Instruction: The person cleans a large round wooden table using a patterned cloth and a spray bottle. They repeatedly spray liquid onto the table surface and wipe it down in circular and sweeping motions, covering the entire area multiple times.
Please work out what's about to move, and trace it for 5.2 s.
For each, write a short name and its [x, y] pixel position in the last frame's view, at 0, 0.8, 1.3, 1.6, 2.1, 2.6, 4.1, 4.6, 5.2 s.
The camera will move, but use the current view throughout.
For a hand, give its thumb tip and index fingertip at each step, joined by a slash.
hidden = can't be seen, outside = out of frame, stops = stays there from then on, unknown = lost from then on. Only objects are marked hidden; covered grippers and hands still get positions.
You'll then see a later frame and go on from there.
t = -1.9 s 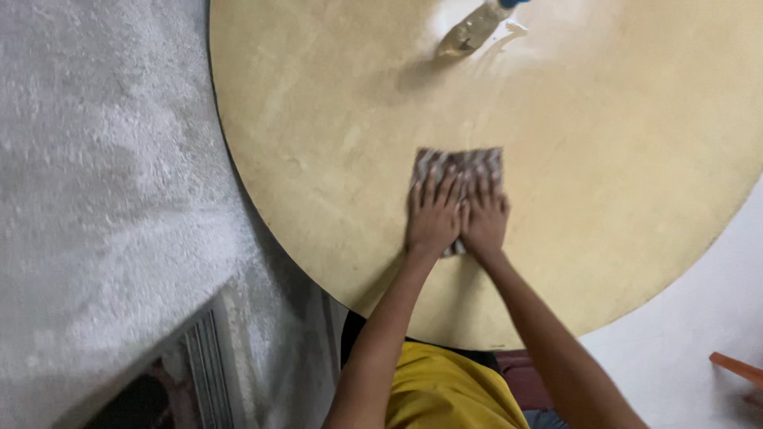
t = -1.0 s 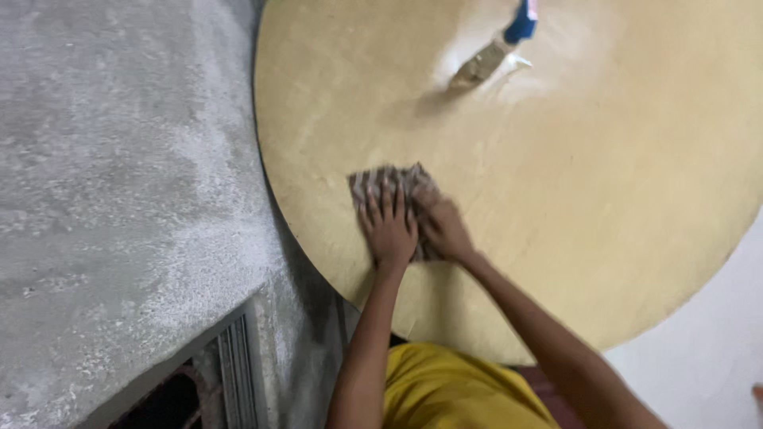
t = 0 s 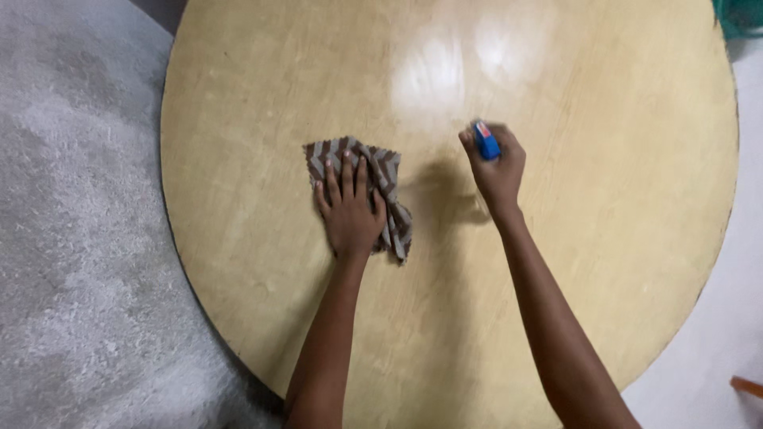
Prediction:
brown and white chevron cloth: [360, 194] [358, 187] [363, 194] [356, 193] [362, 223] [395, 324] [471, 325] [474, 316] [477, 175]
clear spray bottle with blue nozzle: [484, 170] [512, 176] [440, 100] [388, 76] [442, 87] stops
left hand: [375, 193]/[359, 158] [370, 185]/[355, 150] [376, 189]/[359, 155] [370, 192]/[352, 157] [372, 233]/[356, 201] [420, 421]/[404, 391] [429, 403]/[415, 394] [480, 360]/[461, 333] [476, 181]/[474, 146]
right hand: [463, 131]/[476, 131] [504, 123]/[509, 124] [431, 48]/[438, 51] [362, 47]/[385, 34] [405, 226]/[410, 197] [467, 405]/[457, 378] [538, 390]/[542, 382] [501, 357]/[503, 331] [475, 180]/[484, 148]

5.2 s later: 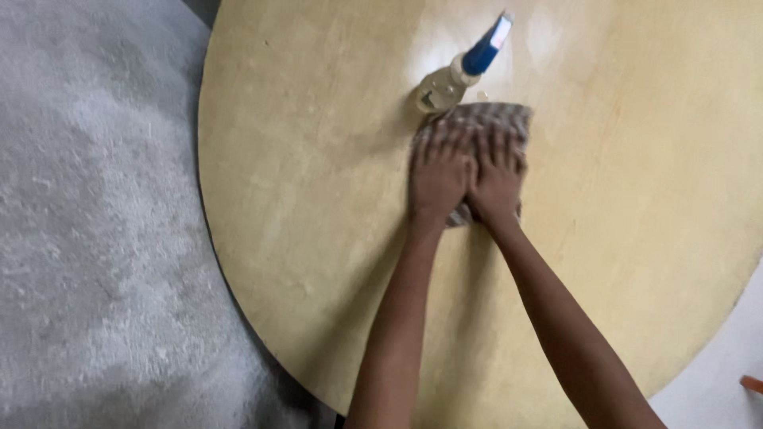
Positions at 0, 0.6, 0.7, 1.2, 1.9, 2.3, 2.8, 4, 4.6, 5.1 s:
brown and white chevron cloth: [472, 158] [436, 305] [469, 310] [490, 187] [468, 332] [487, 237] [328, 259] [330, 135] [380, 289] [389, 146]
left hand: [471, 163]/[469, 127] [443, 316]/[429, 284] [477, 318]/[469, 285] [486, 195]/[486, 161] [479, 345]/[467, 312] [479, 252]/[481, 221] [323, 274]/[302, 248] [319, 143]/[306, 110] [380, 305]/[358, 276] [382, 156]/[372, 121]
right hand: [470, 162]/[480, 130] [444, 311]/[443, 281] [476, 310]/[479, 282] [490, 192]/[504, 163] [474, 340]/[479, 310] [483, 251]/[496, 219] [332, 273]/[324, 241] [328, 140]/[331, 104] [383, 302]/[379, 271] [388, 155]/[394, 120]

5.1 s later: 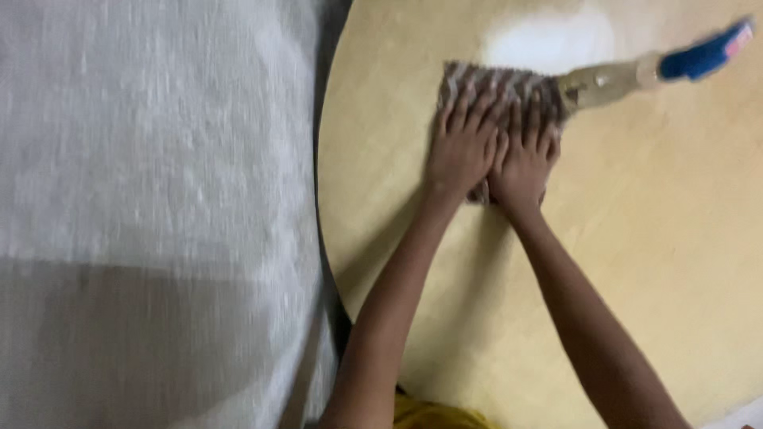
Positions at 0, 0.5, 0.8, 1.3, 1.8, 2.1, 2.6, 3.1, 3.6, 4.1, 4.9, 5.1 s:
brown and white chevron cloth: [496, 129] [408, 178] [470, 324] [576, 330] [511, 255] [503, 375] outside outside outside outside outside outside
left hand: [495, 132]/[498, 95] [404, 179]/[393, 143] [473, 323]/[463, 288] [575, 339]/[590, 308] [499, 265]/[500, 230] [492, 388]/[486, 356] outside outside outside outside outside outside
right hand: [499, 134]/[517, 101] [412, 182]/[417, 146] [476, 328]/[482, 297] [575, 340]/[597, 319] [502, 264]/[513, 230] [498, 392]/[503, 359] outside outside outside outside outside outside

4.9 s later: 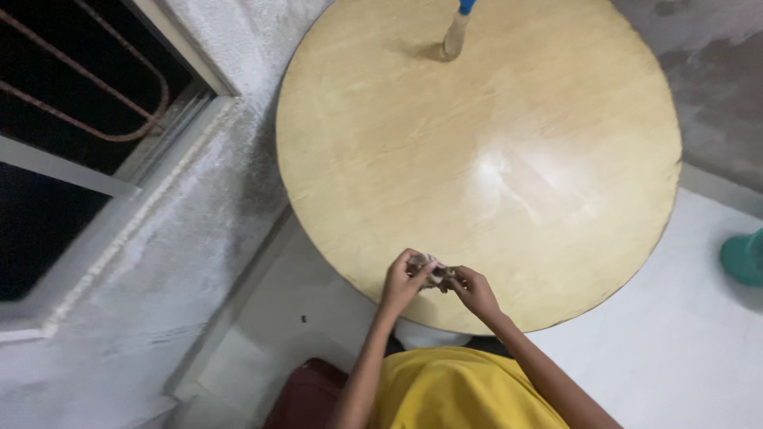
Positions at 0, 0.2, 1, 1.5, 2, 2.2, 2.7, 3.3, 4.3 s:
brown and white chevron cloth: [430, 272] [464, 262] [496, 139] [484, 122] [525, 201] [557, 184] [476, 161] [563, 169] [562, 184]
left hand: [434, 262]/[426, 261] [441, 256]/[440, 247] [455, 160]/[462, 150] [487, 148]/[481, 126] [527, 201]/[508, 185] [560, 182]/[548, 163] [474, 161]/[459, 146] [562, 167]/[556, 147] [568, 181]/[553, 162]
right hand: [448, 278]/[444, 272] [497, 268]/[489, 263] [544, 147]/[539, 142] [496, 135]/[501, 113] [527, 196]/[518, 177] [558, 181]/[555, 161] [476, 156]/[470, 136] [563, 166]/[563, 148] [563, 179]/[560, 160]

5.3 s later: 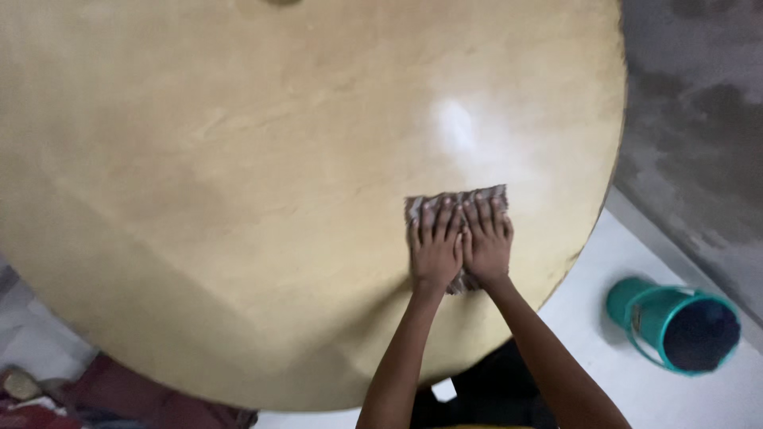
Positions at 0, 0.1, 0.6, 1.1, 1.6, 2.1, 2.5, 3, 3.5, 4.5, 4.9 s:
brown and white chevron cloth: [459, 236] [470, 203] [387, 195] [487, 192] [415, 238] [472, 168] [413, 227] [501, 185] [413, 279] [344, 290] [393, 249]
left hand: [459, 238]/[454, 209] [470, 205]/[468, 175] [387, 200]/[367, 178] [486, 193]/[475, 164] [413, 238]/[393, 219] [465, 171]/[461, 141] [412, 225]/[397, 202] [497, 184]/[492, 154] [414, 281]/[396, 258] [347, 297]/[325, 280] [412, 320]/[398, 297]
right hand: [464, 235]/[466, 207] [477, 199]/[483, 170] [389, 194]/[381, 164] [488, 187]/[486, 160] [413, 234]/[405, 207] [467, 166]/[471, 137] [416, 222]/[410, 194] [500, 178]/[502, 150] [418, 276]/[405, 253] [347, 288]/[332, 261] [469, 282]/[453, 257]

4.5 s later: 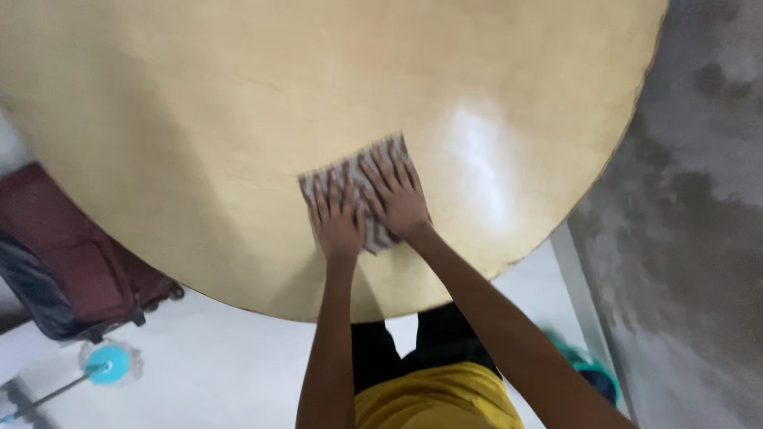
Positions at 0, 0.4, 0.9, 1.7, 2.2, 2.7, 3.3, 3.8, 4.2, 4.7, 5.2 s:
brown and white chevron cloth: [364, 194] [426, 181] [420, 172] [386, 226] [252, 188] [249, 165] outside outside outside outside outside
left hand: [362, 205]/[350, 178] [412, 258]/[409, 229] [411, 232]/[401, 211] [335, 242]/[332, 235] [191, 173]/[203, 160] [179, 140]/[192, 127] outside outside outside outside outside
right hand: [368, 194]/[366, 160] [481, 247]/[479, 215] [462, 235]/[461, 215] [439, 252]/[436, 251] [304, 213]/[308, 205] [307, 202]/[315, 195] outside [217, 4]/outside outside outside outside

